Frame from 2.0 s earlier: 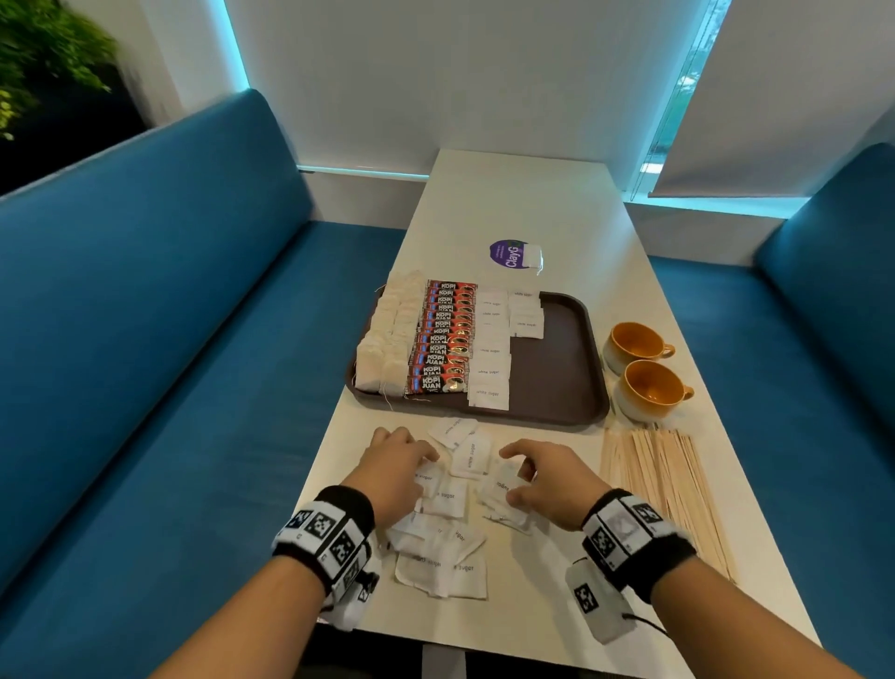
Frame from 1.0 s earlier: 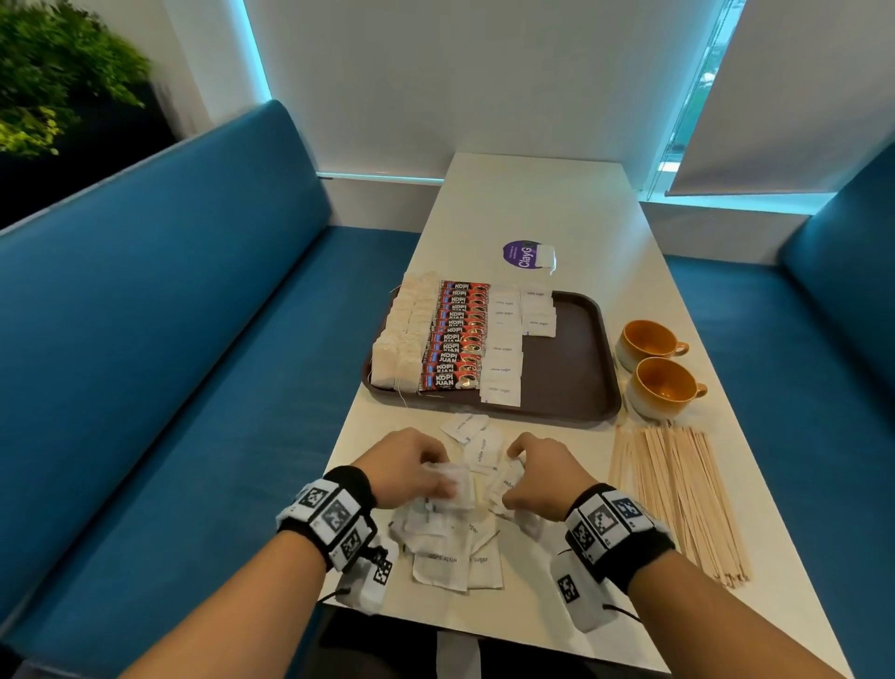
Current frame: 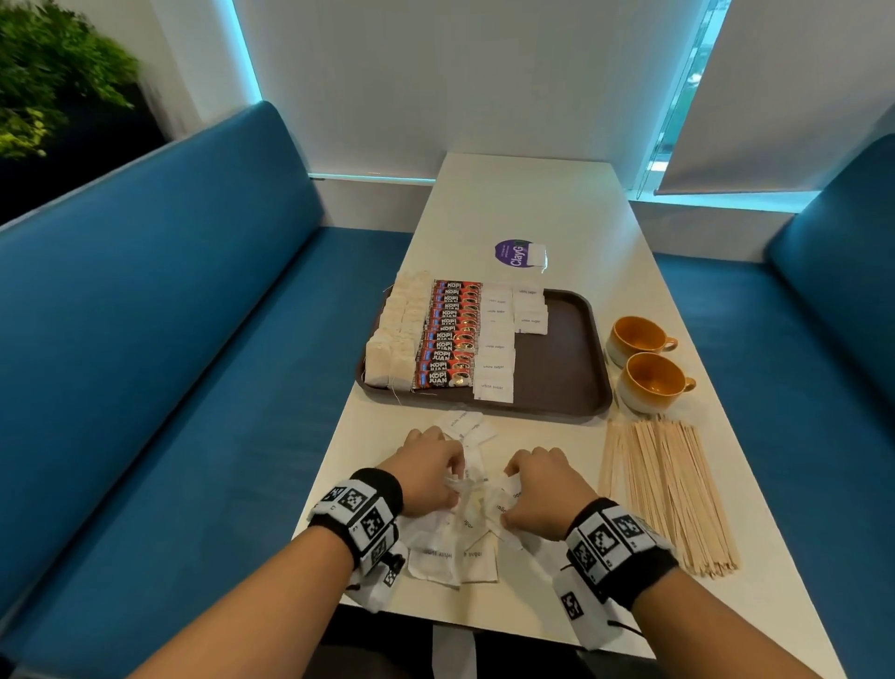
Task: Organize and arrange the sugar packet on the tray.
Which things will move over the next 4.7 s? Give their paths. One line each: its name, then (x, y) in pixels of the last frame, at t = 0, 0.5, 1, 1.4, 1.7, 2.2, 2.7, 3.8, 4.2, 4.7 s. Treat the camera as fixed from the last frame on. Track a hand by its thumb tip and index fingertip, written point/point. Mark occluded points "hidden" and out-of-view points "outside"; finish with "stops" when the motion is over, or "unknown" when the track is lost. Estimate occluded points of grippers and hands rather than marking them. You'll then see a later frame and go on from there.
bunch of white sugar packets: (467, 507) (433, 500) (434, 485) (357, 500) (320, 529) (352, 519) (419, 479) (365, 502) (363, 505) (381, 508)
left hand: (457, 497)/(460, 476) (428, 457)/(415, 455) (412, 438)/(462, 463) (371, 479)/(383, 451) (334, 516)/(339, 493) (364, 497)/(374, 472) (405, 430)/(438, 436) (382, 498)/(388, 461) (379, 494)/(388, 463) (391, 495)/(403, 466)
right hand: (505, 511)/(506, 467) (510, 513)/(511, 467) (455, 474)/(460, 447) (406, 476)/(414, 446) (402, 580)/(390, 505) (445, 458)/(444, 460) (421, 491)/(419, 472) (469, 484)/(456, 428) (497, 510)/(472, 439) (498, 507)/(480, 456)

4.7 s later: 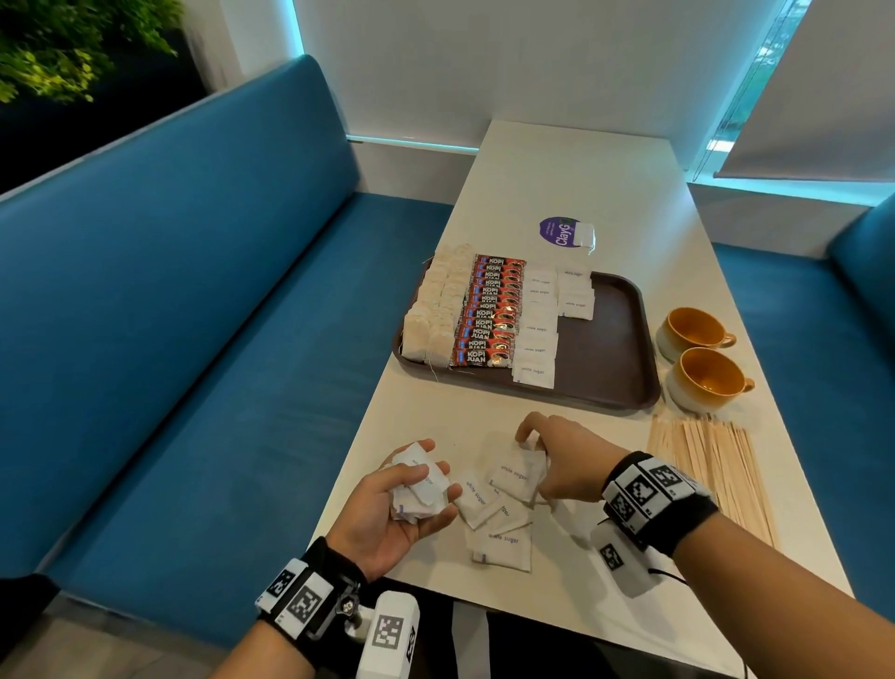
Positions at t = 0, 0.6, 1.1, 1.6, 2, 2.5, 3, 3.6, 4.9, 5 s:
bunch of white sugar packets: (418, 484) (420, 481) (442, 484) (386, 503) (399, 504) (412, 504) (441, 502) (414, 502) (459, 533) (470, 526)
left hand: (430, 473)/(442, 444) (438, 503)/(444, 448) (463, 468)/(464, 438) (409, 507)/(410, 449) (414, 499)/(419, 452) (419, 468)/(426, 448) (458, 472)/(466, 456) (433, 494)/(435, 454) (487, 555)/(495, 502) (495, 548)/(504, 491)
right hand: (535, 494)/(518, 441) (529, 457)/(525, 444) (459, 475)/(468, 440) (455, 490)/(473, 478) (497, 506)/(502, 470) (503, 510)/(508, 480) (440, 524)/(450, 481) (502, 552)/(498, 516) (510, 529)/(523, 496) (514, 506)/(528, 491)

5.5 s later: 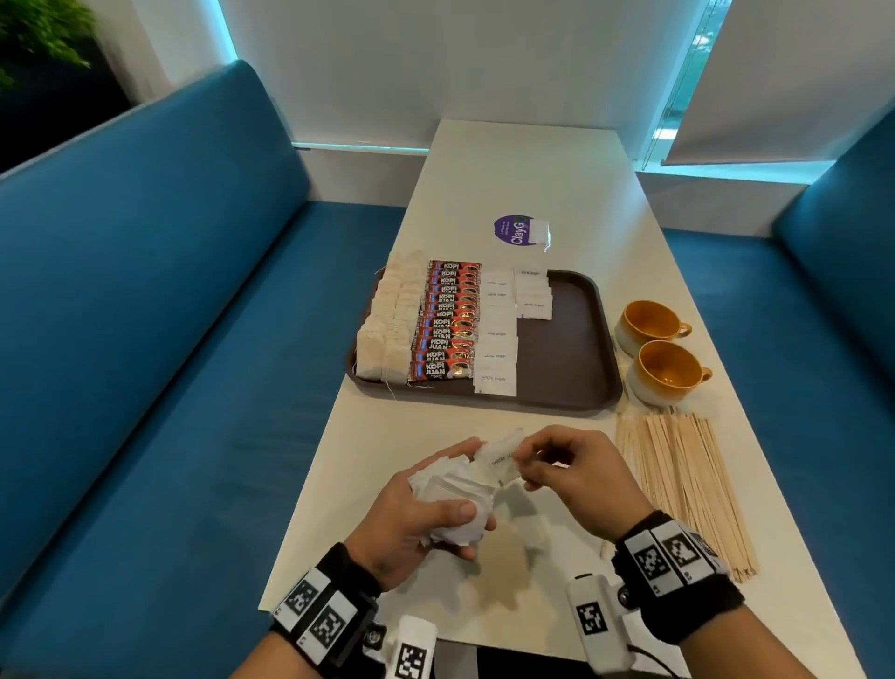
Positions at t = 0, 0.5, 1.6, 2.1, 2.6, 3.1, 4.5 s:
bunch of white sugar packets: (453, 497) (414, 458) (417, 497) (428, 543) (441, 558) (424, 527) (435, 470)
white sugar packet: (501, 452) (542, 313) (535, 322) (535, 322) (535, 322) (535, 322) hidden
white sugar packet: hidden hidden (448, 490) (464, 525) (467, 541) (501, 514) (533, 320)
left hand: (478, 511)/(479, 446) (422, 438)/(432, 421) (450, 515)/(446, 455) (452, 543)/(455, 488) (474, 549)/(480, 504) (440, 532)/(446, 492) (454, 464)/(448, 455)
right hand: (527, 467)/(522, 462) (555, 317)/(553, 303) (467, 484)/(474, 468) (489, 529)/(493, 518) (491, 536)/(491, 526) (503, 530)/(511, 500) (544, 307)/(561, 307)

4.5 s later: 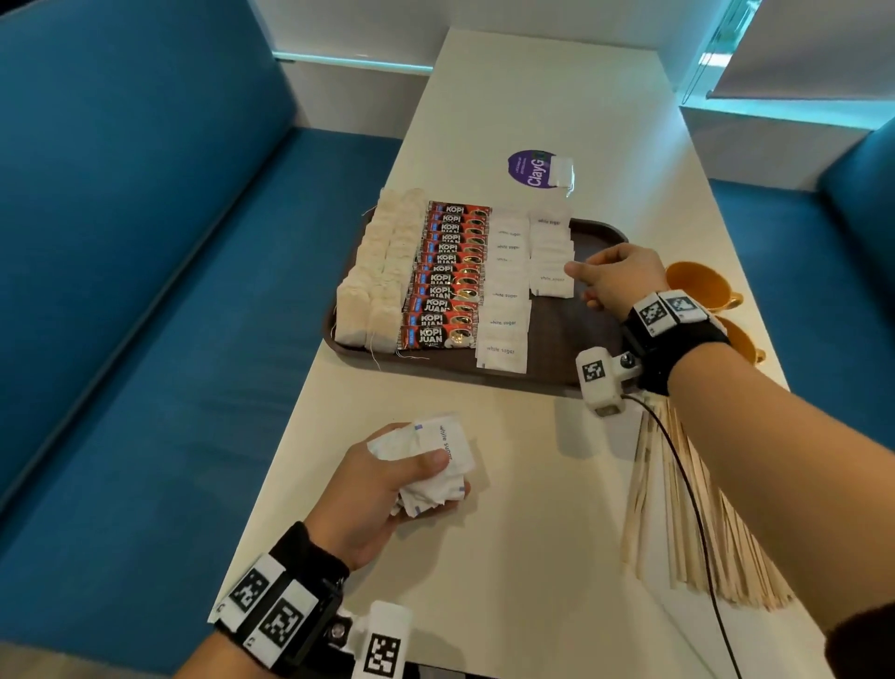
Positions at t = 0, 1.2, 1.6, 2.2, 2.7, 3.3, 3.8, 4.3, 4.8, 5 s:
bunch of white sugar packets: (425, 463) (416, 533) (414, 518) (408, 493) (411, 493) (414, 496) (411, 502) (407, 499) (406, 494) (412, 499)
white sugar packet: hidden (472, 502) (471, 493) (565, 308) (551, 296) (555, 303) stops
white sugar packet: hidden hidden hidden hidden hidden hidden (456, 504) (467, 501) (467, 490) (502, 408)
left hand: (448, 458)/(442, 443) (452, 519)/(454, 480) (441, 511)/(447, 476) (438, 506)/(438, 467) (435, 505)/(437, 467) (442, 512)/(436, 464) (439, 501)/(427, 462) (443, 522)/(437, 476) (437, 504)/(434, 469) (431, 508)/(432, 474)
right hand: (567, 265)/(588, 267) (491, 498)/(503, 477) (487, 525)/(489, 493) (577, 317)/(582, 295) (559, 300)/(561, 286) (543, 346)/(544, 339) (455, 508)/(465, 493) (479, 498)/(480, 487) (475, 498)/(475, 473) (516, 423)/(519, 408)

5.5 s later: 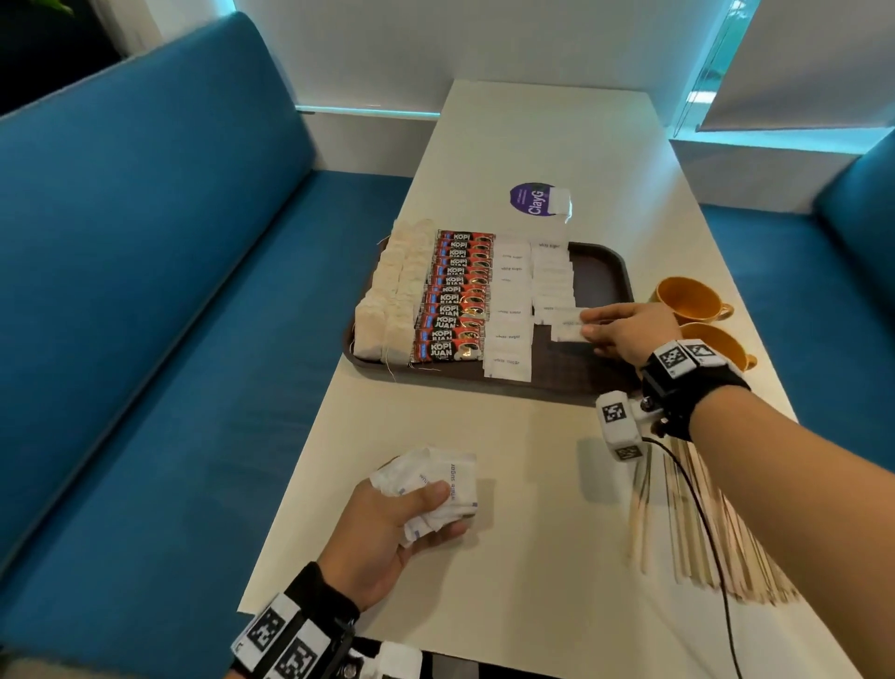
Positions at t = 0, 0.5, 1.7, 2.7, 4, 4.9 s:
bunch of white sugar packets: (431, 490) (430, 489) (420, 487) (417, 495) (432, 458) (432, 466)
white sugar packet: (572, 325) (555, 324) (559, 338) (559, 338) hidden hidden
white sugar packet: hidden (456, 479) (502, 494) (480, 485) (553, 333) (554, 334)
left hand: (447, 493)/(452, 470) (455, 491)/(454, 468) (447, 488)/(443, 470) (455, 513)/(452, 480) (459, 465)/(452, 445) (459, 474)/(449, 448)
right hand: (583, 327)/(583, 318) (563, 322)/(576, 321) (501, 526)/(513, 499) (485, 513)/(493, 493) (558, 337)/(569, 332) (554, 354)/(554, 346)

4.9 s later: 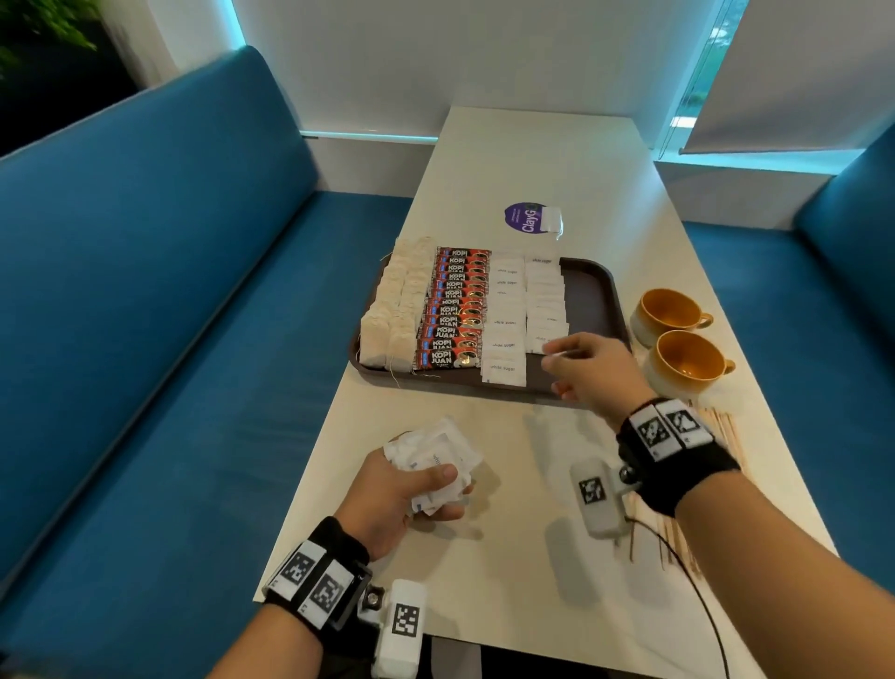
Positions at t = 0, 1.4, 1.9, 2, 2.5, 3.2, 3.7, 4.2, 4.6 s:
bunch of white sugar packets: (435, 463) (442, 522) (434, 522) (434, 520) (434, 487) (437, 484) (438, 485) (418, 488) (423, 492)
white sugar packet: hidden (508, 507) (474, 511) (480, 504) (553, 378) (545, 348) stops
white sugar packet: hidden hidden hidden hidden (454, 489) (461, 484) (466, 483) (484, 483) (474, 492)
left hand: (460, 468)/(450, 448) (461, 533)/(462, 496) (472, 534)/(462, 494) (470, 529)/(463, 494) (453, 499)/(448, 462) (455, 497)/(453, 467) (460, 497)/(453, 464) (444, 468)/(441, 454) (456, 505)/(445, 467)
right hand: (547, 359)/(546, 352) (516, 520)/(499, 508) (494, 521)/(497, 505) (499, 519)/(500, 494) (565, 390)/(571, 369) (548, 353)/(554, 341) (513, 405)/(516, 400) (492, 484)/(488, 479) (489, 502)/(492, 491)

